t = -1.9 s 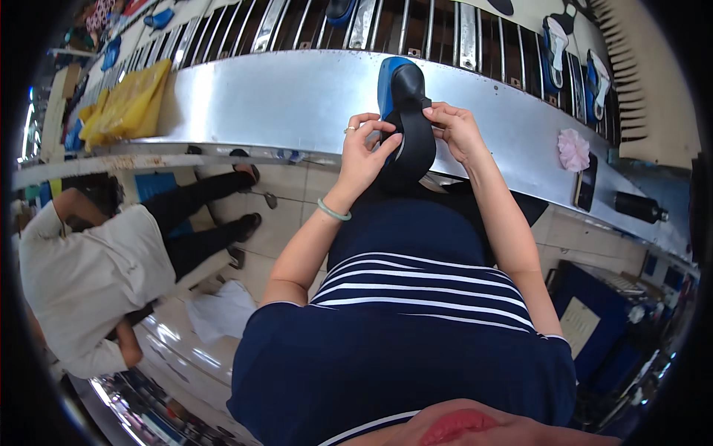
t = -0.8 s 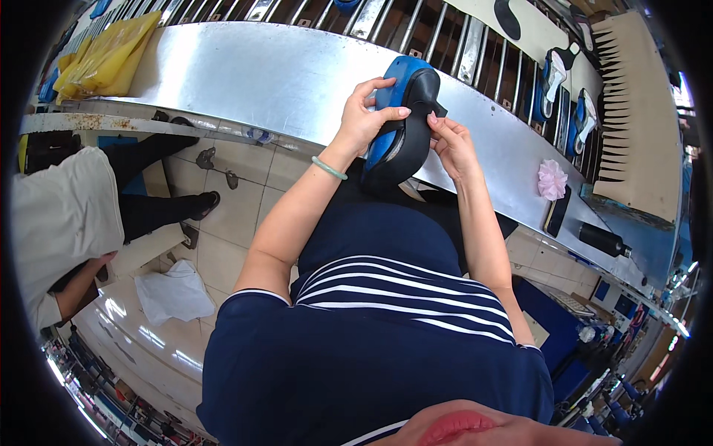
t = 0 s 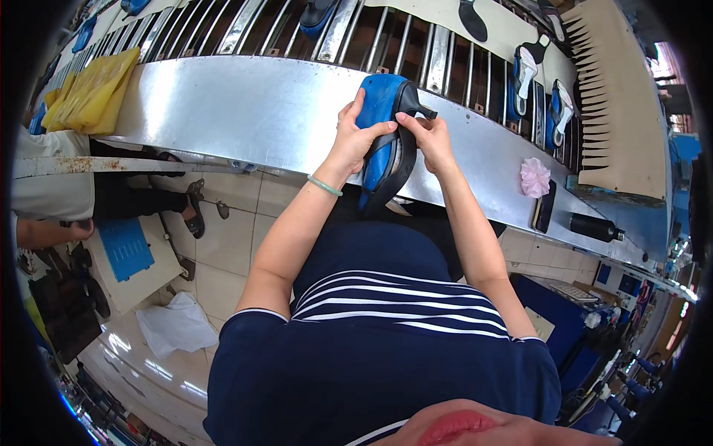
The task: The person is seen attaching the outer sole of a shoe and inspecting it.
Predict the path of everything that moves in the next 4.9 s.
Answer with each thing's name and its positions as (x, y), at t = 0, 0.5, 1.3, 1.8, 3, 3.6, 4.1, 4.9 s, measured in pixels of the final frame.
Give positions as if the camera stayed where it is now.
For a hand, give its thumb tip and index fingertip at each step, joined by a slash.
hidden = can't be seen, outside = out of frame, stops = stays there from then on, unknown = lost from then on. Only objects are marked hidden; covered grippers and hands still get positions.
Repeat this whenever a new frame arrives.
black heeled shoe on blue last: (388, 140) (388, 140) (386, 137) (384, 119) (389, 125) (393, 128) (393, 127) (387, 127)
left hand: (393, 125)/(366, 96) (392, 122)/(364, 96) (382, 117)/(359, 91) (372, 98)/(367, 65) (359, 125)/(367, 107) (368, 135)/(374, 126) (366, 138)/(371, 133) (364, 143)/(369, 137)
right hand: (399, 118)/(403, 113) (396, 112)/(399, 110) (398, 105)/(397, 105) (443, 114)/(422, 99) (388, 176)/(411, 116) (390, 178)/(413, 123) (394, 179)/(415, 124) (415, 149)/(414, 142)

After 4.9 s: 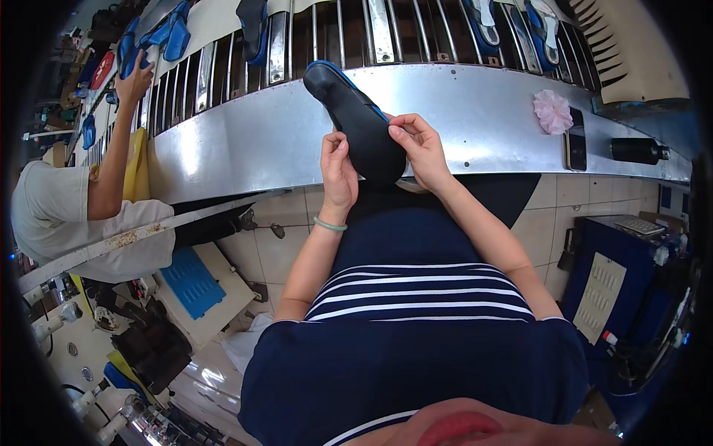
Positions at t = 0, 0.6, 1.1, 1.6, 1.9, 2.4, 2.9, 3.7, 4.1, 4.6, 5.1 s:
black heeled shoe on blue last: (356, 120) (358, 121) (342, 123) (346, 119) (351, 119) (355, 120) (355, 120) (355, 119) (367, 117) stops
left hand: (341, 143)/(345, 135) (359, 144)/(348, 145) (348, 146)/(345, 136) (367, 131)/(352, 132) (364, 124)/(351, 135) (360, 128)/(355, 133) (357, 130)/(355, 133) (363, 127)/(366, 123) (371, 127)/(373, 123) (376, 126)/(376, 124) (376, 126)/(376, 123)
right hand: (392, 130)/(390, 123) (387, 143)/(389, 126) (374, 155)/(373, 135) (377, 155)/(380, 127) (393, 127)/(383, 111) (386, 120)/(372, 110) (387, 119)/(371, 108) (385, 125)/(370, 114) (402, 119)/(382, 116) (399, 124)/(382, 117) (396, 121)/(381, 114)

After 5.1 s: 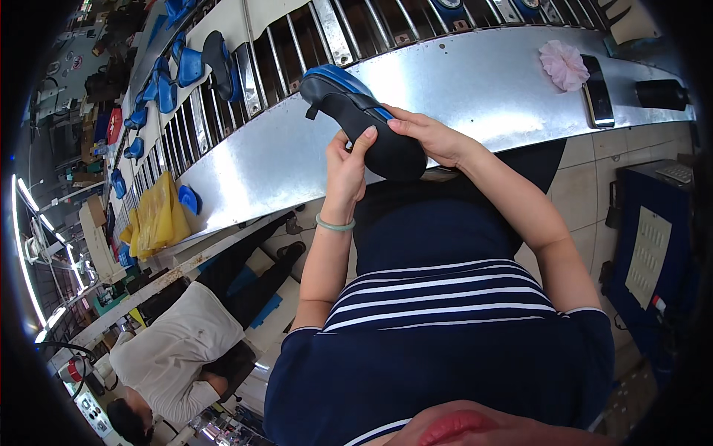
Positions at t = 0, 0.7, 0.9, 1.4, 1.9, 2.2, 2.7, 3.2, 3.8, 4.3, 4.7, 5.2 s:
black heeled shoe on blue last: (361, 119) (354, 121) (357, 121) (356, 122) (354, 120) (358, 119) (358, 120) (358, 118) (360, 119) (386, 105) (393, 99) (394, 97)
left hand: (371, 129)/(372, 124) (370, 130)/(368, 128) (370, 129)/(370, 127) (364, 129)/(357, 126) (366, 131)/(359, 126) (362, 128)/(361, 121) (360, 128)/(360, 124) (360, 127)/(359, 125) (363, 125)/(365, 122) (389, 143)/(357, 96) (408, 140)/(370, 90) (409, 139)/(373, 92)
right hand: (389, 119)/(378, 111) (379, 161)/(377, 101) (382, 161)/(378, 100) (380, 160)/(377, 99) (384, 168)/(378, 101) (395, 136)/(380, 103) (393, 127)/(377, 106) (394, 128)/(378, 106) (389, 137)/(382, 102) (405, 122)/(402, 90) (412, 113)/(411, 93) (411, 111)/(411, 95)

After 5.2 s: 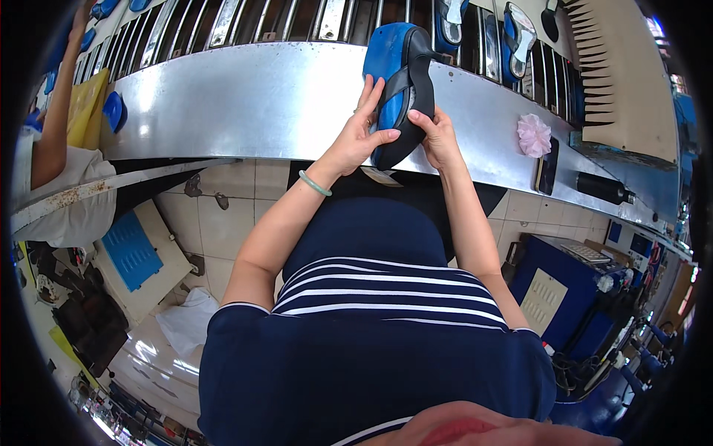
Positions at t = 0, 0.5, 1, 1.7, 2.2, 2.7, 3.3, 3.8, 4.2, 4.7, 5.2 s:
black heeled shoe on blue last: (400, 94) (400, 94) (398, 93) (383, 95) (371, 92) (363, 89) (360, 84) (364, 86) (362, 85) (362, 87) (383, 91)
left hand: (401, 135)/(385, 80) (403, 131)/(384, 79) (408, 141)/(378, 79) (379, 140)/(360, 87) (359, 96)/(357, 100) (348, 97)/(348, 99) (339, 97)/(342, 101) (345, 98)/(349, 100) (348, 100)/(345, 108) (350, 103)/(347, 110) (384, 110)/(373, 117)
right hand: (409, 113)/(409, 100) (408, 112)/(407, 101) (406, 113)/(406, 100) (417, 101)/(412, 98) (388, 91)/(389, 100) (378, 94)/(380, 106) (373, 105)/(380, 110) (379, 102)/(383, 112) (376, 104)/(383, 111) (380, 103)/(384, 110) (406, 106)/(407, 114)

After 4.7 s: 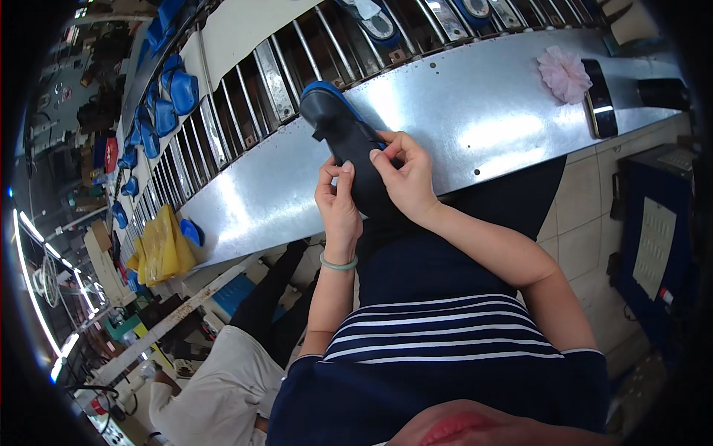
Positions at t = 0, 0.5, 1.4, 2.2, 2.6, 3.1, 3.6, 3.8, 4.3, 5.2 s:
black heeled shoe on blue last: (350, 146) (371, 136) (372, 138) (366, 144) (376, 150) (383, 143) (383, 145) (383, 147) (374, 156) (348, 172)
left hand: (348, 167)/(349, 174) (381, 156)/(376, 167) (379, 156)/(369, 168) (360, 141)/(337, 122) (375, 154)/(340, 120) (384, 142)/(345, 112) (371, 138)/(323, 86) (367, 140)/(337, 76) (353, 142)/(335, 90) (321, 167)/(288, 113)
right hand: (374, 152)/(383, 153) (401, 137)/(407, 144) (402, 140)/(409, 147) (369, 132)/(370, 117) (380, 142)/(380, 124) (391, 124)/(386, 113) (392, 125)/(388, 115) (377, 134)/(377, 107) (355, 143)/(361, 112) (343, 174)/(331, 123)

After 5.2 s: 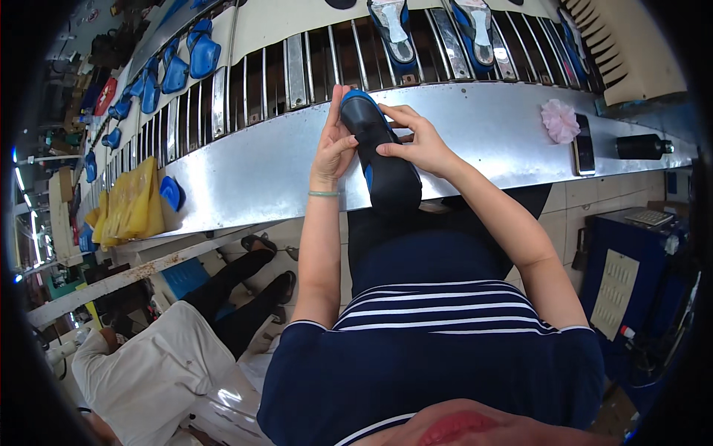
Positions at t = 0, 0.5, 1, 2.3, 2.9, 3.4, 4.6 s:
black heeled shoe on blue last: (381, 153) (377, 160) (383, 155) (374, 144) (399, 135) (403, 135) (391, 137)
left hand: (361, 141)/(340, 88) (374, 151)/(334, 106) (388, 140)/(348, 97) (380, 112)/(344, 84) (406, 121)/(367, 84) (400, 128)/(371, 87) (350, 116)/(349, 100)
right hand: (379, 152)/(377, 107) (380, 135)/(372, 112) (386, 127)/(379, 110) (372, 147)/(376, 92) (391, 128)/(394, 92) (396, 125)/(398, 103) (374, 135)/(380, 91)

